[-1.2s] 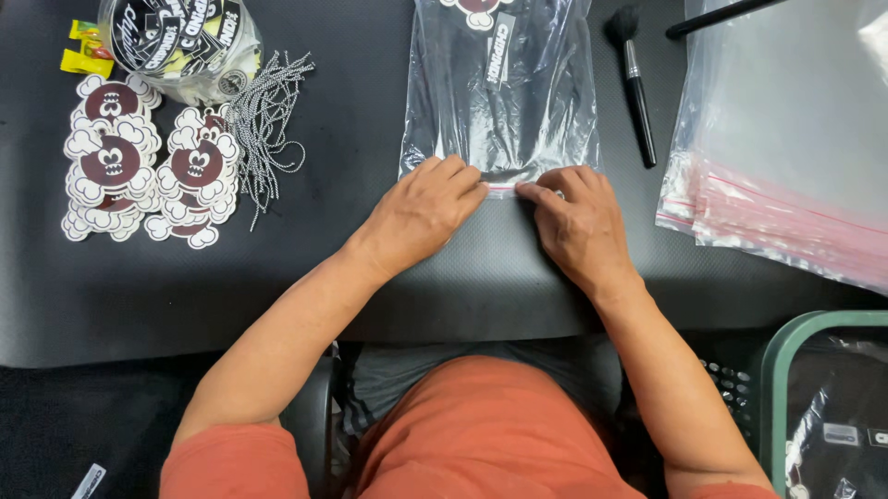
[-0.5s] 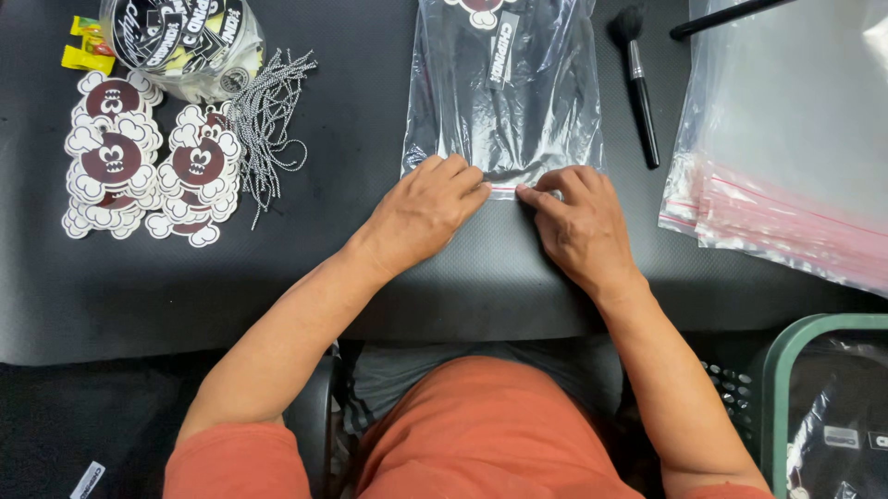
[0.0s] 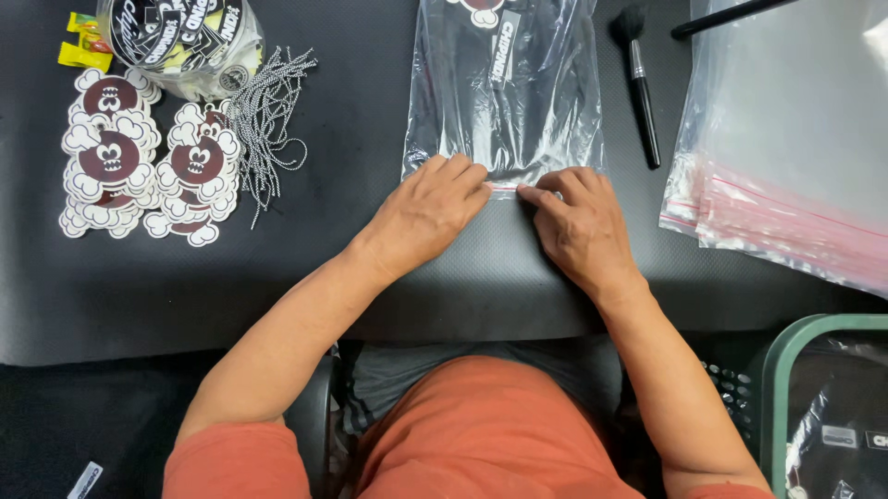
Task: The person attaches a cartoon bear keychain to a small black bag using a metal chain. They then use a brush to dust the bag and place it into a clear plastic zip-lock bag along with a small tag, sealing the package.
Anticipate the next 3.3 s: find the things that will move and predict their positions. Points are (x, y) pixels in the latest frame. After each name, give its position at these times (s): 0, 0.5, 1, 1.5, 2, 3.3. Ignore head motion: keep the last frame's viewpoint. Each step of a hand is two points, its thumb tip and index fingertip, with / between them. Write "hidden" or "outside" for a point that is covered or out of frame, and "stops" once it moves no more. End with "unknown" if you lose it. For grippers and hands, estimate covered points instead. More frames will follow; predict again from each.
left hand: (474, 187)/(473, 199) (477, 192)/(475, 199) (479, 190)/(477, 199) (468, 189)/(464, 201) (469, 185)/(468, 195) (510, 184)/(507, 191)
right hand: (545, 201)/(523, 195) (537, 206)/(510, 194) (545, 203)/(524, 193) (545, 202)/(528, 195) (557, 199)/(542, 185) (568, 200)/(552, 191)

